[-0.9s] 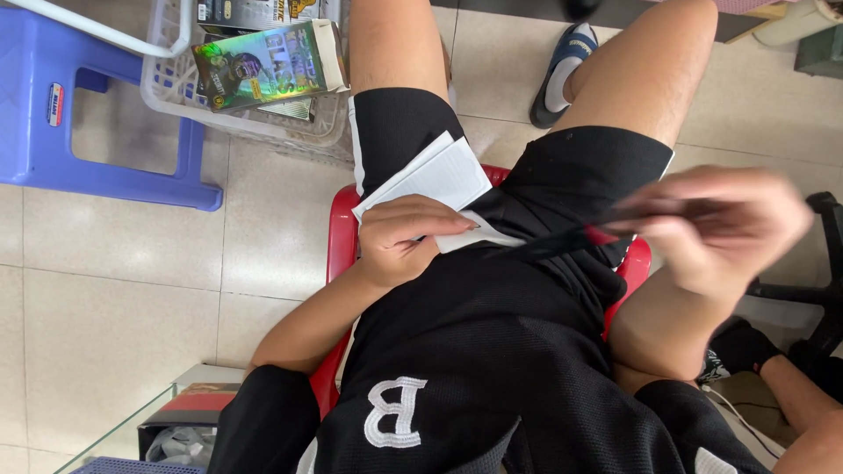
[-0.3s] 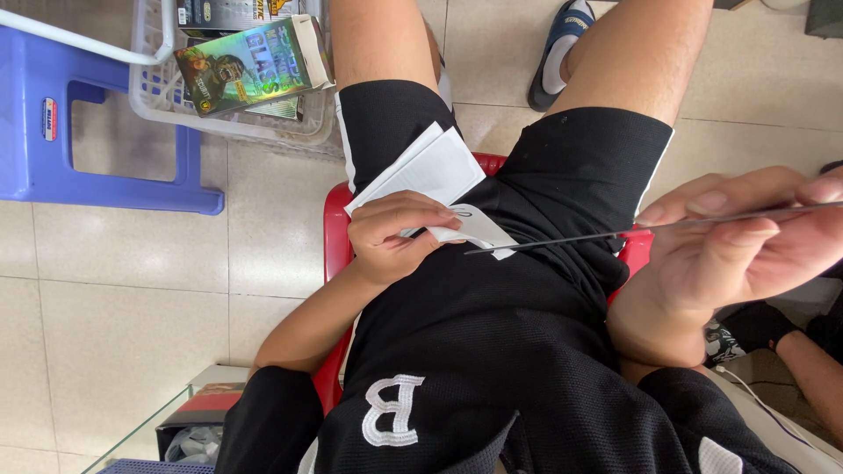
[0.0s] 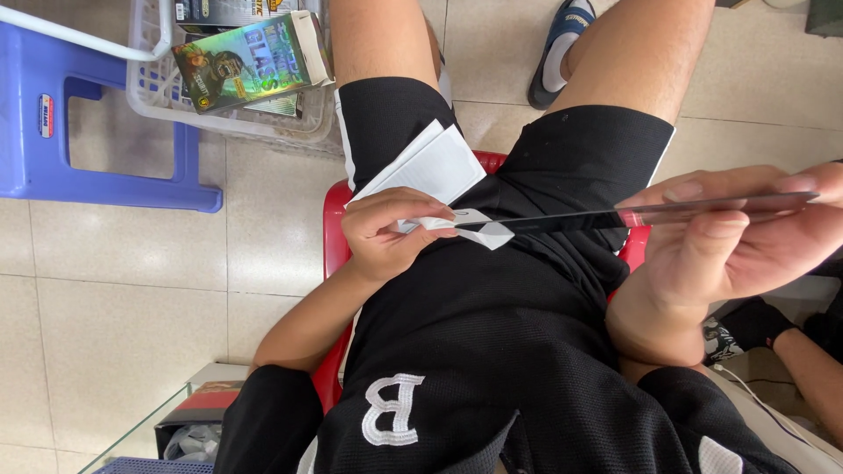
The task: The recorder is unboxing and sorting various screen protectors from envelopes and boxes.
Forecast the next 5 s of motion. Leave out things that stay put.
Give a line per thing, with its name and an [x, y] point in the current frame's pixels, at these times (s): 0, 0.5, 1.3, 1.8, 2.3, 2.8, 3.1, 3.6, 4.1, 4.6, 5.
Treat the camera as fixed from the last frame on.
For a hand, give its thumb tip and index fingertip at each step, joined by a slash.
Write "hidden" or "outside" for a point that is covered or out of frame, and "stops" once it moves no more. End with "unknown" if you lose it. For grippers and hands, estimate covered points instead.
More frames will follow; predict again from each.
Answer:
black glass screen protector: [619, 217] [598, 207] [587, 202] [537, 196] hidden hidden hidden hidden hidden hidden hidden
white translucent sleeve: [468, 226] [474, 223] [473, 222] [474, 219] [459, 217] [459, 201] [452, 173] [472, 148] [484, 175] [430, 180] hidden
green holographic screen protector box: [248, 62] [248, 62] [248, 62] [248, 62] [248, 62] [248, 62] [248, 62] [284, 61] [326, 151] [369, 170] [385, 162]
left hand: [449, 228]/[439, 207] [452, 231]/[442, 206] [455, 228]/[444, 205] [458, 219]/[452, 200] [447, 204]/[445, 184] [418, 178]/[415, 148] [308, 116]/[289, 17] [314, 108]/[269, 31] [376, 185]/[339, 105] [416, 203]/[408, 130] [409, 205]/[385, 118]
right hand: [728, 213]/[788, 183] [685, 193]/[747, 171] [653, 192]/[725, 168] [573, 178]/[629, 164] [489, 236]/[473, 199] [488, 209]/[491, 183] [496, 170]/[501, 147] [527, 153]/[540, 128] [547, 187]/[587, 186] [498, 208]/[519, 133] [472, 204]/[473, 126]

